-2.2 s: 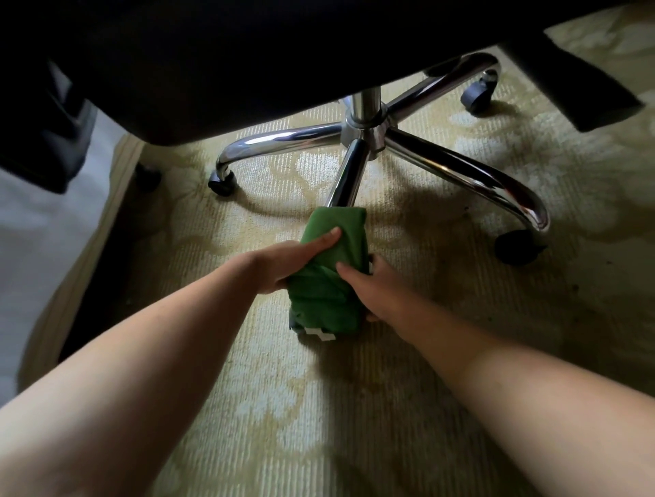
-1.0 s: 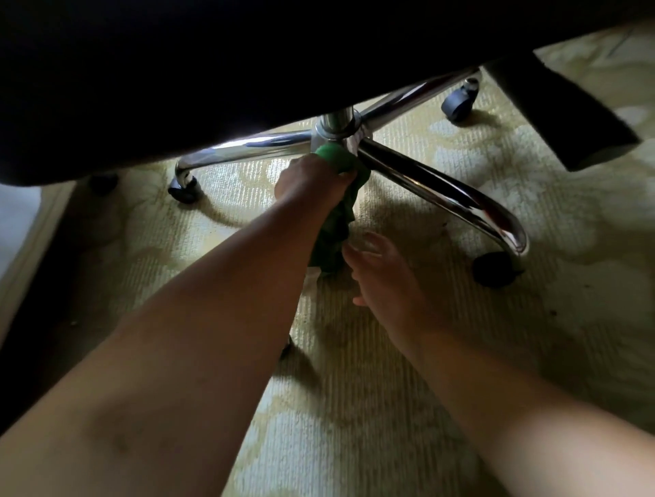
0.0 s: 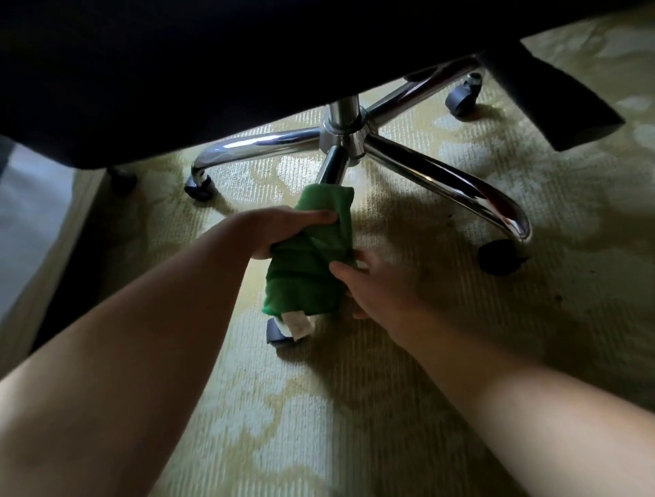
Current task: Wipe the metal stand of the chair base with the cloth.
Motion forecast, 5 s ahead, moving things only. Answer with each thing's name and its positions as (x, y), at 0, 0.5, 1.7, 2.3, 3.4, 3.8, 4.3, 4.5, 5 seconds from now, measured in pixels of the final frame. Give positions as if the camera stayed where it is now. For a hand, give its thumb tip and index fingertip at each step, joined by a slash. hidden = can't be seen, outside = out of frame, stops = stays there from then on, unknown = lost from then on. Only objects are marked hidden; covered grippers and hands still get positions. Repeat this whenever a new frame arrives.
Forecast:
green cloth: (309, 252) (296, 299) (319, 232) (336, 209) (308, 256) (332, 222) (335, 217) (325, 233) (297, 266)
left hand: (339, 223)/(326, 239) (300, 307)/(307, 296) (353, 195)/(321, 200) (361, 166)/(333, 159) (334, 218)/(298, 226) (347, 186)/(311, 182) (346, 182)/(309, 174) (346, 200)/(302, 195) (279, 201)/(288, 239)
right hand: (331, 261)/(341, 254) (313, 313)/(330, 292) (349, 237)/(368, 225) (367, 248)/(380, 232) (302, 272)/(317, 238) (330, 255)/(335, 219) (353, 258)/(374, 227) (349, 261)/(362, 243) (323, 259)/(314, 277)

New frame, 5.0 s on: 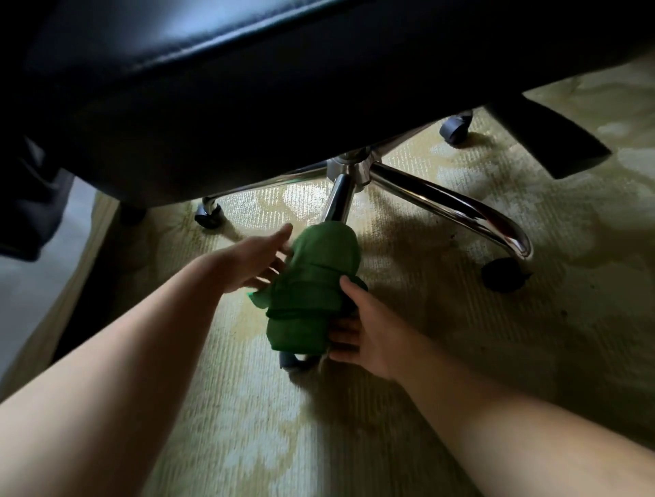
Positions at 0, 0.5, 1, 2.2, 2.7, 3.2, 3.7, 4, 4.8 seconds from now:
green cloth: (310, 289) (312, 299) (313, 300) (308, 313) (307, 309) (423, 256) (522, 239) (588, 202) (441, 229)
left hand: (292, 227)/(300, 263) (305, 257)/(301, 266) (301, 261)/(287, 281) (304, 273)/(280, 244) (339, 269)/(340, 267) (465, 216)/(468, 207) (563, 239)/(579, 230) (576, 219)/(578, 207) (405, 235)/(381, 221)
right hand: (337, 281)/(327, 300) (330, 293)/(351, 264) (362, 325)/(352, 327) (314, 317)/(324, 317) (316, 317)/(321, 301) (466, 237)/(426, 238) (528, 220)/(508, 210) (574, 187)/(560, 181) (465, 230)/(491, 184)

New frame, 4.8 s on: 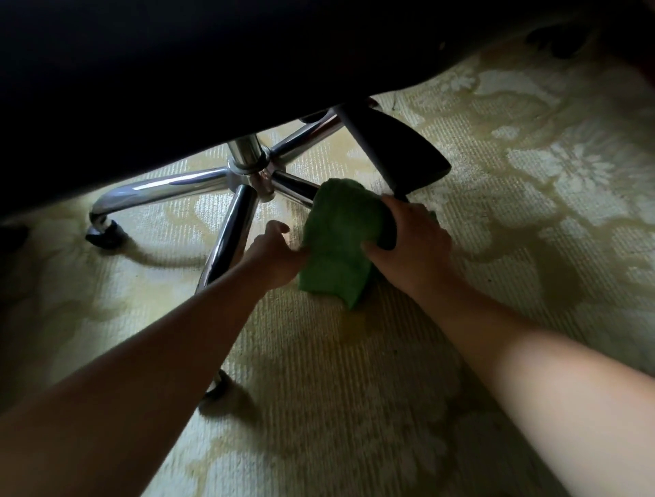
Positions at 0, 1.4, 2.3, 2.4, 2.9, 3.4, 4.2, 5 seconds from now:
green cloth: (345, 238) (388, 226) (337, 201) (331, 199) (320, 189) (332, 200) (408, 234) (340, 204)
left hand: (311, 246)/(289, 232) (420, 220)/(405, 235) (330, 180)/(334, 205) (324, 177)/(325, 201) unknown
right hand: (363, 239)/(386, 192) (398, 259)/(416, 224) (349, 254)/(359, 197) (342, 255)/(350, 197) (334, 250)/(339, 192) (346, 254)/(361, 193) (401, 287)/(419, 266) (355, 254)/(381, 193)

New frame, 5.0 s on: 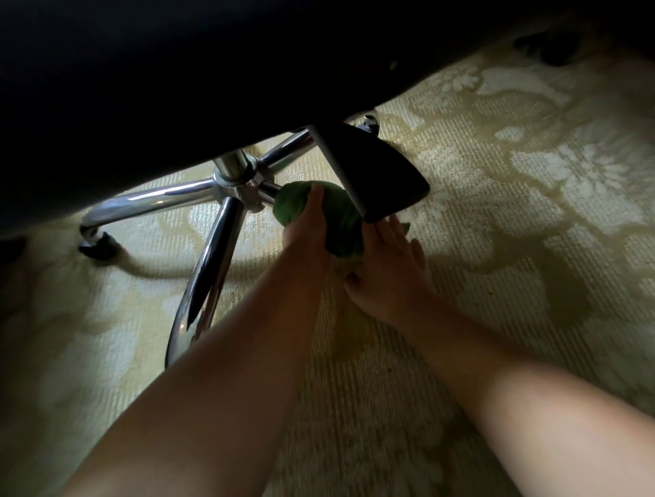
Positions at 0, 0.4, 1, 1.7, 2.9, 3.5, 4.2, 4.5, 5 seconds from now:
green cloth: (330, 215) (305, 203) (352, 229) (393, 247) (308, 205) (371, 231) (381, 232) (346, 221) (304, 200)
left hand: (325, 189)/(321, 212) (297, 175)/(302, 187) (347, 191)/(342, 217) (396, 227)/(403, 252) (297, 172)/(299, 196) (376, 214)/(379, 242) (382, 213)/(398, 235) (346, 200)/(357, 220) (289, 174)/(294, 198)
right hand: (344, 269)/(370, 204) (324, 278)/(334, 213) (363, 279)/(390, 225) (369, 287)/(416, 263) (328, 283)/(339, 221) (359, 288)/(404, 243) (364, 270)/(398, 250) (335, 262)/(371, 224) (301, 275)/(318, 214)

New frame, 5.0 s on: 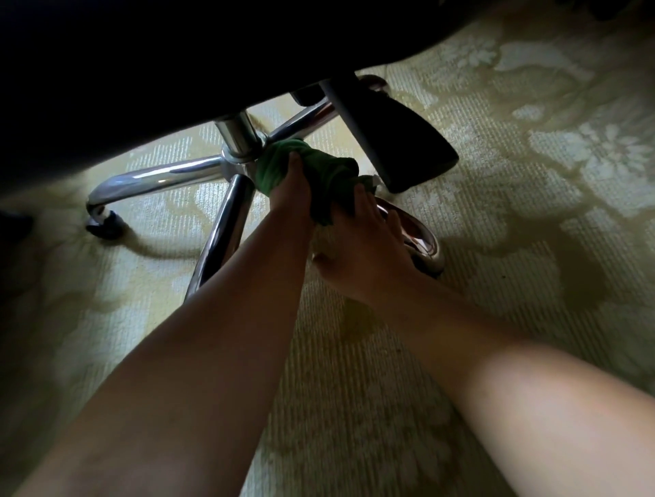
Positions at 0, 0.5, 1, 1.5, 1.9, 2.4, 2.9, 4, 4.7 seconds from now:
green cloth: (315, 179) (337, 191) (390, 213) (399, 218) (360, 196) (319, 180) (347, 201) (375, 213) (319, 189)
left hand: (299, 152)/(304, 178) (335, 170)/(332, 194) (396, 204)/(394, 234) (415, 201)/(413, 229) (369, 180)/(366, 202) (313, 150)/(310, 173) (333, 169)/(338, 187) (379, 184)/(375, 214) (308, 153)/(303, 185)
right hand: (313, 255)/(330, 193) (334, 255)/(372, 190) (377, 274)/(437, 216) (391, 262)/(437, 233) (352, 241)/(393, 193) (332, 255)/(343, 191) (385, 265)/(408, 209) (412, 239)/(428, 199) (392, 258)/(398, 208)

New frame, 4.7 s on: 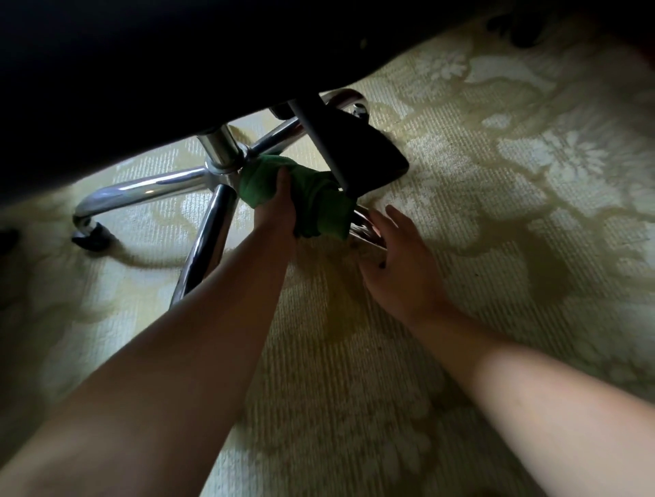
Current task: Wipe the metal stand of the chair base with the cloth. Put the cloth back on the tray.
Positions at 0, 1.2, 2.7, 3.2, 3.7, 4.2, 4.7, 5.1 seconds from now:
green cloth: (300, 196) (341, 273) hidden hidden hidden hidden hidden hidden
left hand: (287, 162)/(285, 192) (333, 256)/(349, 251) unknown
right hand: (367, 259)/(372, 212) (365, 214)/(335, 242) unknown

